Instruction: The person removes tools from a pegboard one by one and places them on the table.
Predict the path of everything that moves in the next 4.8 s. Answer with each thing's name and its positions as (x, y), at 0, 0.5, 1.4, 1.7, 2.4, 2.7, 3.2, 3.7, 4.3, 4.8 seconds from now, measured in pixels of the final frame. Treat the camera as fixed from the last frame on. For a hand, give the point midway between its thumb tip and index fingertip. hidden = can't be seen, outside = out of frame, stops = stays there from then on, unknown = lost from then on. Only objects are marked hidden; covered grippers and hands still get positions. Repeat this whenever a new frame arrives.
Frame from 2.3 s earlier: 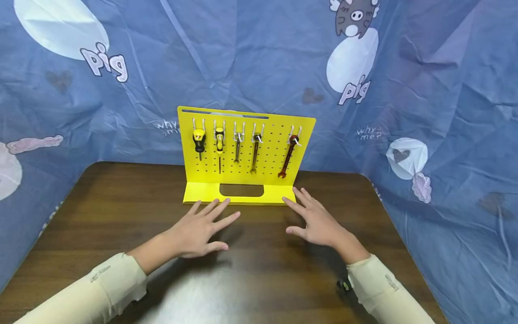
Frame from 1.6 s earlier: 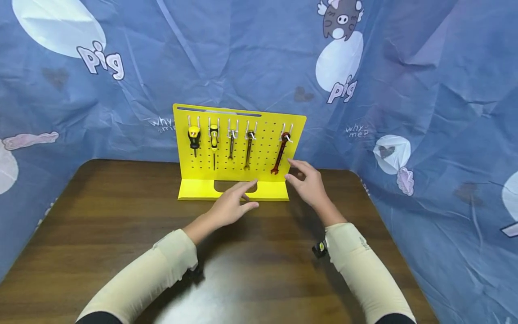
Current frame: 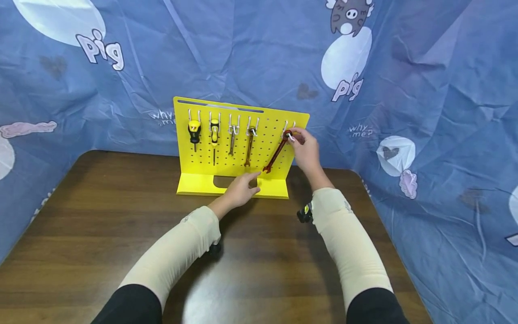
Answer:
red combination wrench: (277, 153) (281, 156) (287, 163) (288, 166) (290, 168) (289, 169) (291, 171) (288, 196) (285, 223) (283, 227)
left hand: (258, 179) (265, 174) (279, 183) (280, 188) (284, 193) (281, 192) (282, 197) (282, 221) (278, 245) (276, 248)
right hand: (285, 135) (286, 135) (288, 139) (287, 140) (290, 141) (289, 141) (290, 144) (285, 166) (281, 190) (278, 196)

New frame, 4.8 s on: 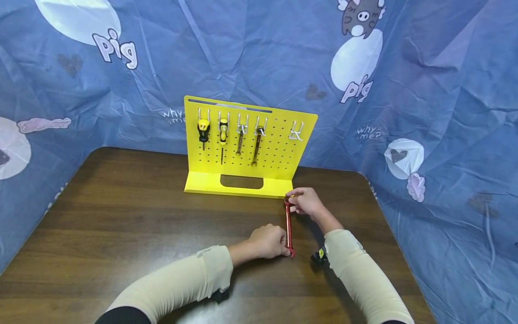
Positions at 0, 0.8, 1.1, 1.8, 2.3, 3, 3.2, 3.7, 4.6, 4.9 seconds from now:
left hand: (282, 247) (281, 247) (281, 248) (281, 244) (274, 217) (253, 174) (250, 171) (249, 167) (252, 168) (255, 173)
right hand: (284, 196) (284, 201) (285, 201) (286, 194) (277, 175) (266, 141) (263, 134) stops

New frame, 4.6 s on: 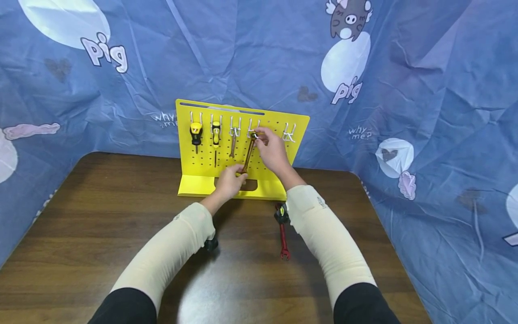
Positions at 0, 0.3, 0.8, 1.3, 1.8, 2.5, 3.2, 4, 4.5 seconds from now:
gold combination wrench: (248, 155) (252, 158) (254, 160) (255, 162) (256, 164) (261, 182) (260, 208) (262, 225) (261, 228)
left hand: (246, 170) (249, 175) (251, 180) (251, 184) (253, 187) (259, 206) (257, 227) (258, 242) (258, 244)
right hand: (253, 136) (252, 137) (253, 138) (254, 139) (256, 141) (259, 157) (257, 181) (259, 198) (260, 202)

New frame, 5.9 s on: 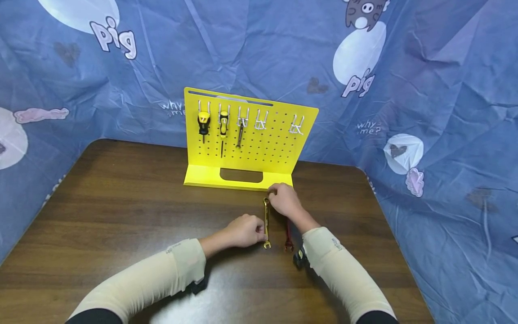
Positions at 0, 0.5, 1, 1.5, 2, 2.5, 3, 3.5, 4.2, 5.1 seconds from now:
small silver wrench: (240, 135) (240, 135) (240, 135) (240, 135) (238, 136) (238, 137) (238, 139) (239, 143) (242, 145) (243, 146)
left hand: (260, 234) (253, 221) (244, 201) (244, 176) (238, 173) (236, 176) (232, 174) (231, 162) (240, 162) (240, 164)
right hand: (266, 190) (260, 172) (247, 154) (243, 132) (241, 126) (239, 125) (239, 127) stops

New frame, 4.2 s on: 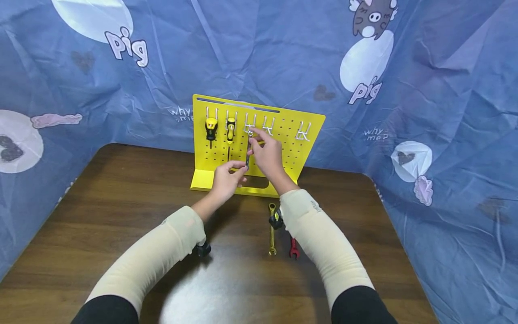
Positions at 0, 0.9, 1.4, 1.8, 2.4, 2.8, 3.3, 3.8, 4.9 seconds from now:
small silver wrench: (248, 150) (249, 151) (255, 166) (259, 187) (259, 214) (257, 222) (257, 223) stops
left hand: (246, 166) (246, 169) (253, 185) (258, 205) (256, 229) (252, 237) (253, 238) (253, 237) (254, 225)
right hand: (248, 135) (247, 135) (252, 151) (256, 169) (257, 195) (256, 203) (256, 205) (259, 205) (257, 192)

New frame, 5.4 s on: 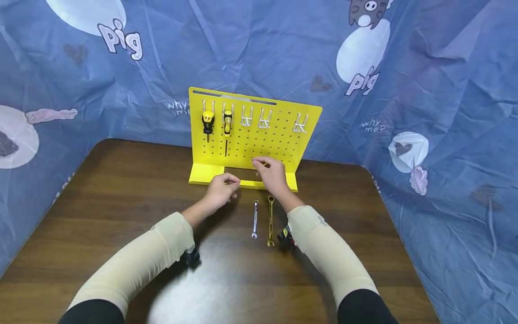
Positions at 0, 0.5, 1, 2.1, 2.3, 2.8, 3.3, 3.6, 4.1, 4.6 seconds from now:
long yellow and black screwdriver: (227, 130) (227, 130) (227, 130) (227, 134) (226, 136) (227, 139) (227, 142) (228, 142) (232, 149) (240, 172)
left hand: (238, 182) (227, 162) (227, 156) (228, 159) (228, 161) (228, 164) (229, 168) (229, 169) (233, 179) (239, 204)
right hand: (251, 160) (240, 141) (228, 124) (225, 120) (224, 121) (224, 123) (225, 123) (225, 124) (229, 133) (239, 155)

